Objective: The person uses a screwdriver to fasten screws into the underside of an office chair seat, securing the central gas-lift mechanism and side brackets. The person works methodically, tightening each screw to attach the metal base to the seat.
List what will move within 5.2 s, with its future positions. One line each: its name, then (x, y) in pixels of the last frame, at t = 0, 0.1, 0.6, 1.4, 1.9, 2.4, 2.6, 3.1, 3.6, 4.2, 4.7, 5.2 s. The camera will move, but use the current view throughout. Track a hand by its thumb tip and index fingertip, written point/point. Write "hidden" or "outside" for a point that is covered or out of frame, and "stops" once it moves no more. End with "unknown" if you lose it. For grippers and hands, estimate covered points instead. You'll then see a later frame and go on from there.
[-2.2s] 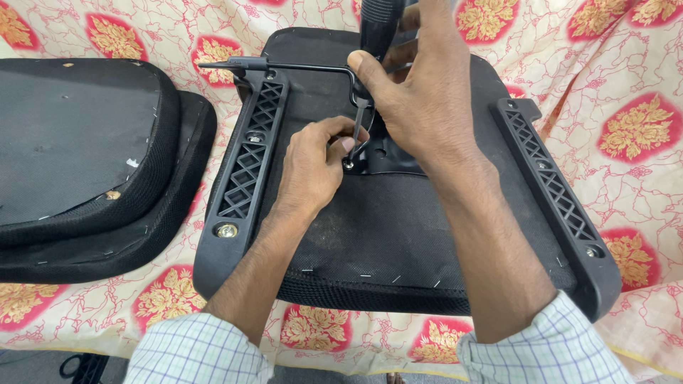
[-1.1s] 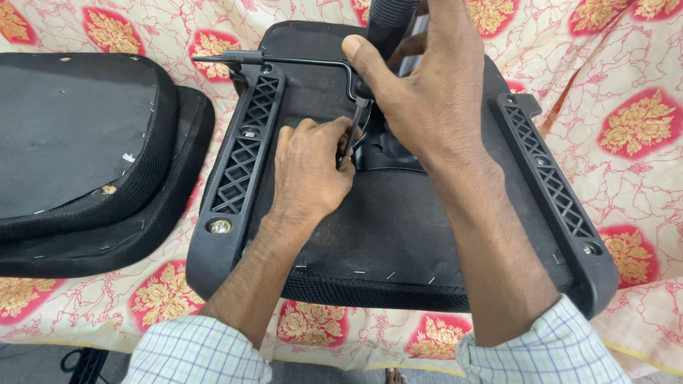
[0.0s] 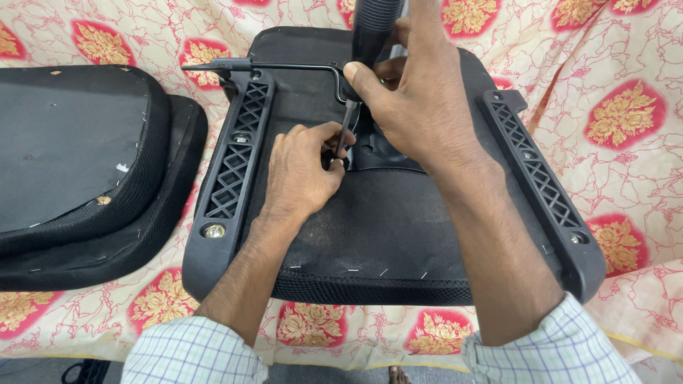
black-handled screwdriver: (365, 51) (365, 51) (365, 53) (361, 56) (350, 44) (349, 39) (354, 45) (358, 51) (364, 56) (365, 53) (360, 58) (349, 59)
left hand: (341, 165)/(349, 147) (339, 164)/(348, 147) (323, 162)/(345, 146) (320, 159)/(338, 147) (319, 154)/(340, 143) (320, 155)/(342, 146) (325, 153)/(346, 143) (343, 161)/(336, 142) (348, 159)/(341, 147) stops
right hand: (353, 62)/outside (351, 65)/(398, 1) (355, 67)/(390, 28) (342, 60)/(375, 2) (321, 50)/(360, 27) (337, 63)/outside (327, 60)/(380, 5) (345, 80)/outside (329, 67)/(362, 56) (323, 78)/(358, 77) (327, 86)/(363, 76) (334, 86)/(352, 60)

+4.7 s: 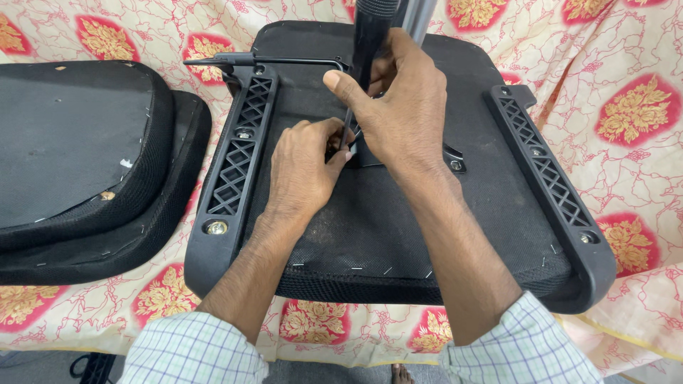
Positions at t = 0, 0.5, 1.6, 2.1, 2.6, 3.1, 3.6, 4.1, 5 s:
black-handled screwdriver: (365, 51) (354, 52) (537, 140) hidden hidden hidden hidden hidden hidden
silver screw: hidden hidden hidden hidden hidden hidden hidden (506, 103) (445, 151)
left hand: (349, 156)/(344, 141) (352, 156)/(346, 142) (390, 171)/(390, 137) (402, 167)/(406, 137) (408, 167)/(405, 140) (409, 177)/(411, 147) (418, 174)/(419, 143) (433, 174)/(429, 142) (439, 173)/(434, 145)
right hand: (331, 80)/(368, 70) (338, 79)/(357, 53) (528, 142)/(522, 143) (483, 220)/(473, 221) (497, 190)/(496, 199) (486, 203)/(490, 206) (498, 180)/(497, 178) (508, 109)/(503, 98) (448, 152)/(444, 140)

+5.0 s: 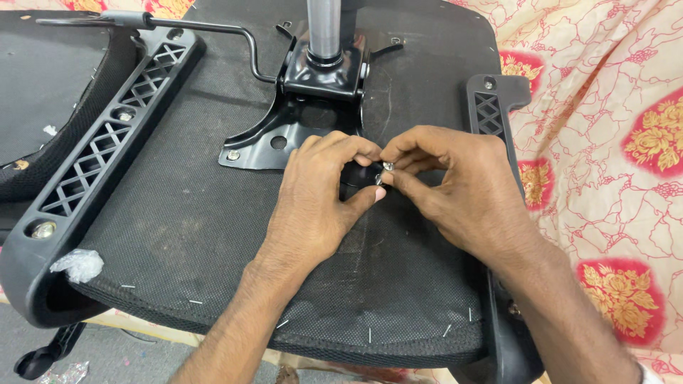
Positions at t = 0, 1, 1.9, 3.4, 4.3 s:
black-handled screwdriver: hidden hidden hidden (479, 44) (431, 44)
left hand: (381, 196)/(376, 159) (380, 187)/(374, 171) stops
right hand: (390, 172)/(387, 155) (510, 247)/(517, 235) (522, 266)/(544, 253) (459, 49)/(466, 11) (386, 88)/(418, 46)

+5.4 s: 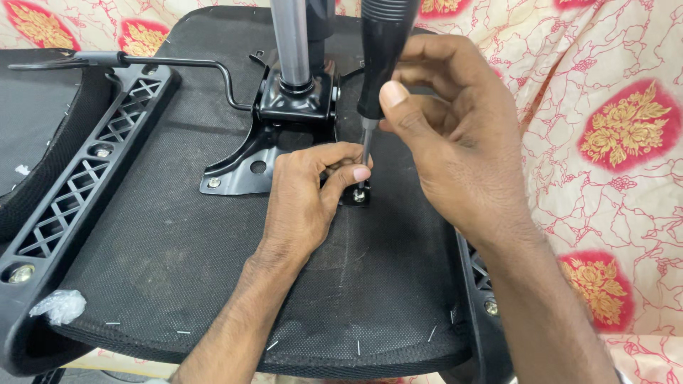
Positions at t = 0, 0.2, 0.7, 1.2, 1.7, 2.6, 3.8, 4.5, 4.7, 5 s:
black-handled screwdriver: (378, 73) (387, 73) (422, 86) (421, 79) (424, 80) (436, 78) (450, 100) (455, 101) (456, 97) (449, 92)
left hand: (370, 167)/(369, 156) (368, 164)/(375, 157) (380, 173)/(381, 154) (385, 168)/(385, 163) (377, 166)/(387, 167) (383, 160)/(395, 165) (374, 206)/(375, 183) (361, 188)/(373, 178) (364, 182)/(374, 174) (396, 179)/(386, 167)
right hand: (389, 93)/(395, 56) (374, 94)/(389, 29) (374, 112)/(417, 87) (411, 92)/(429, 53) (401, 110)/(437, 58) (402, 104)/(438, 36) (383, 120)/(424, 92) (402, 84)/(429, 80) (390, 86)/(425, 82) (392, 85)/(414, 109)

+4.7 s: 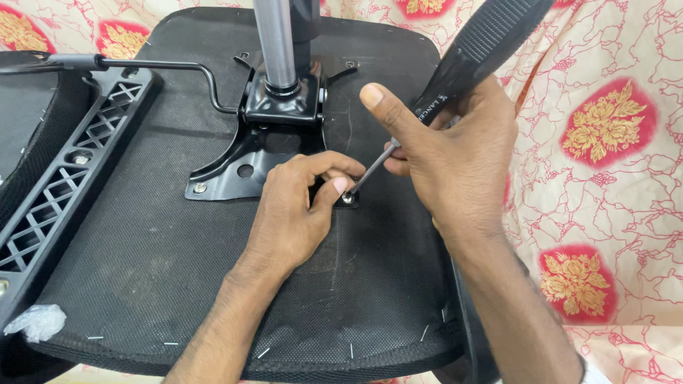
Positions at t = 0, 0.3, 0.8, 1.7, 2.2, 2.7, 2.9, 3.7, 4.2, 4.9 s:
black-handled screwdriver: (435, 98) (429, 93) (417, 84) (443, 95) (443, 99) (448, 89) (465, 108) (468, 113) (464, 118) (460, 112)
left hand: (350, 184)/(359, 176) (381, 181)/(371, 168) (370, 164)/(377, 167) (378, 174)/(383, 167) (385, 183)/(384, 159) (372, 166)/(379, 168) (374, 172)/(380, 173) (342, 200)/(348, 184) (341, 198)/(345, 188) (343, 200)/(347, 190)
right hand: (368, 88)/(404, 83) (372, 87)/(395, 111) (401, 120)/(424, 49) (411, 110)/(435, 52) (388, 123)/(433, 80) (450, 101)/(533, 11) (467, 96)/outside (524, 69)/(528, 22) (503, 73)/(499, 58) (505, 63)/(499, 34)

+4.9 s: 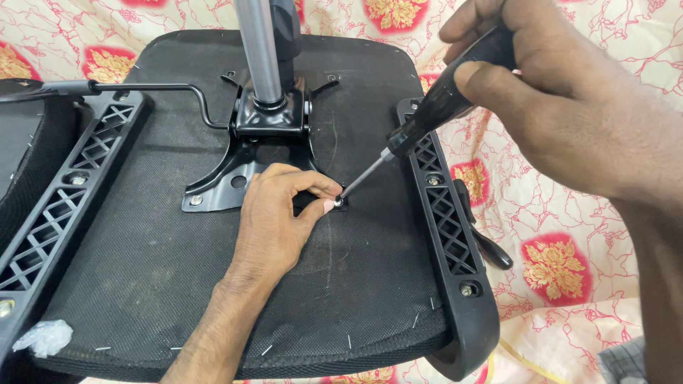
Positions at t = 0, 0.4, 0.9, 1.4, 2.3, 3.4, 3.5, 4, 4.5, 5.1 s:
black-handled screwdriver: (429, 113) (433, 119) (428, 112) (432, 116) (436, 113) (464, 124) (482, 115) (440, 148) (371, 152) (356, 152)
black adjustment lever: (126, 86) (126, 86) (126, 86) (126, 86) (126, 86) (126, 86) (126, 86) (126, 86) (146, 83) (141, 76)
left hand: (333, 203)/(336, 192) (334, 203)/(337, 194) (334, 202)/(337, 191) (334, 204)/(338, 184) (338, 205)/(341, 190) (296, 174)/(284, 147) (265, 162)/(239, 136) (253, 108)/(222, 100) (261, 119)/(242, 100) (284, 128)/(223, 96)
right hand: (463, 67)/(456, 42) (477, 77)/(466, 64) (466, 61)/(458, 51) (475, 59)/(473, 54) (456, 82)/(473, 40) (471, 103)/(491, 75) (502, 90)/(530, 69) (463, 134)/(445, 139) (387, 148)/(375, 149) (369, 150)/(358, 147)

